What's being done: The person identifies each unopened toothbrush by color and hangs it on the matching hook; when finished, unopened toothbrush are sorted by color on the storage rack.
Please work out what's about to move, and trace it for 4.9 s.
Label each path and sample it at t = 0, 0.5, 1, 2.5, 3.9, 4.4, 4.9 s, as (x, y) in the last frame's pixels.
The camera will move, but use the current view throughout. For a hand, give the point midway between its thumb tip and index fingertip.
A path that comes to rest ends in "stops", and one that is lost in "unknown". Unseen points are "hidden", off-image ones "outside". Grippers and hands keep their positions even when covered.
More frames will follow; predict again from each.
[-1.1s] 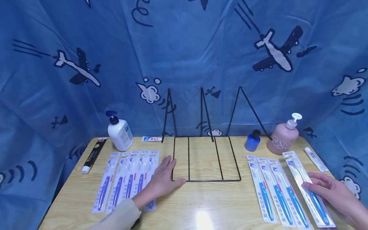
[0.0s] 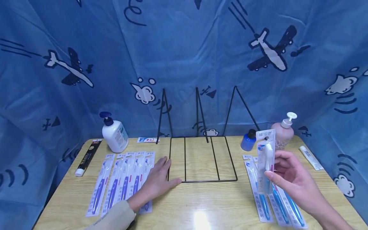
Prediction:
packaged blue toothbrush: (265, 162) (252, 147) (236, 114) (232, 113) stops
packaged blue toothbrush: (289, 197) (289, 197) (289, 197) (289, 197) (295, 199) (290, 192) (280, 170)
right hand: (264, 161) (248, 146) (233, 115) (281, 160) (287, 191) (285, 181) (278, 167)

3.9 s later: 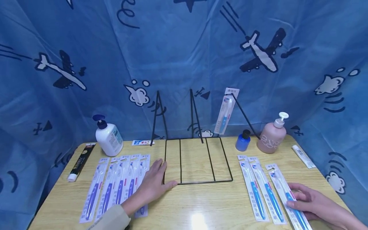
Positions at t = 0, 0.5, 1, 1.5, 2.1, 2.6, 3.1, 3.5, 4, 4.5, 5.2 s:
packaged blue toothbrush: (289, 197) (284, 190) (273, 169) (263, 165) (251, 161) (241, 140) (230, 123) stops
right hand: (281, 189) (279, 179) (271, 166) (263, 164) (251, 160) (240, 142) (230, 126) (230, 126) (234, 131) (254, 150) (265, 182)

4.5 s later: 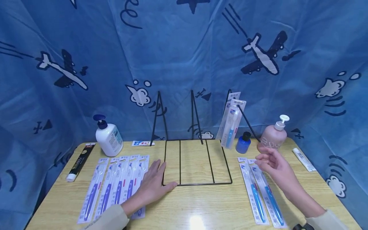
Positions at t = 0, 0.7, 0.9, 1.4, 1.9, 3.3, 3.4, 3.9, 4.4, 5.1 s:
packaged blue toothbrush: (267, 192) (267, 192) (270, 193) (279, 197) (281, 200) (255, 165) (253, 163) (239, 138) (234, 125) (233, 128)
right hand: (255, 152) (266, 185) (266, 188) (274, 194) (275, 192) (254, 168) (251, 166) (237, 143) (231, 132) (252, 141)

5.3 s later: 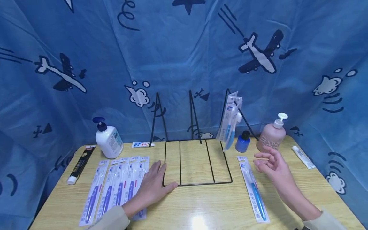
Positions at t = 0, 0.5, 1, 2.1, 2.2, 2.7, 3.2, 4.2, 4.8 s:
packaged blue toothbrush: (253, 188) (253, 188) (251, 190) (256, 180) (259, 172) (258, 155) (251, 160) (231, 123) (230, 125)
right hand: (255, 152) (254, 178) (250, 188) (255, 179) (258, 174) (257, 162) (251, 166) (228, 130) (229, 148)

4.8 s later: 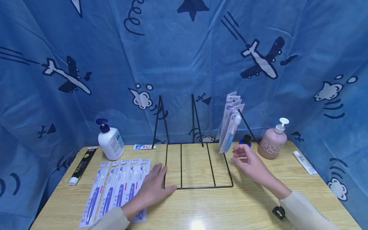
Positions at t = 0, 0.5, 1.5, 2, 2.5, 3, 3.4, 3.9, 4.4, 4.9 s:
packaged purple toothbrush: (95, 194) (95, 194) (95, 194) (96, 193) (95, 188) (94, 181) (111, 176) (136, 179) (154, 172) (157, 152)
left hand: (172, 172) (169, 172) (97, 181) (97, 187) unknown
right hand: (230, 151) (220, 171) (209, 170) (209, 170) unknown

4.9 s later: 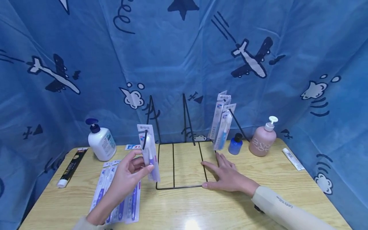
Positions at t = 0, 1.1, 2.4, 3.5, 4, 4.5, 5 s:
packaged purple toothbrush: (149, 152) (152, 124) stops
packaged purple toothbrush: (101, 191) (101, 191) (101, 191) (92, 194) (102, 185) (114, 174) (139, 179)
left hand: (153, 157) (152, 131) (104, 178) (99, 183) (106, 174) (116, 169) (137, 181)

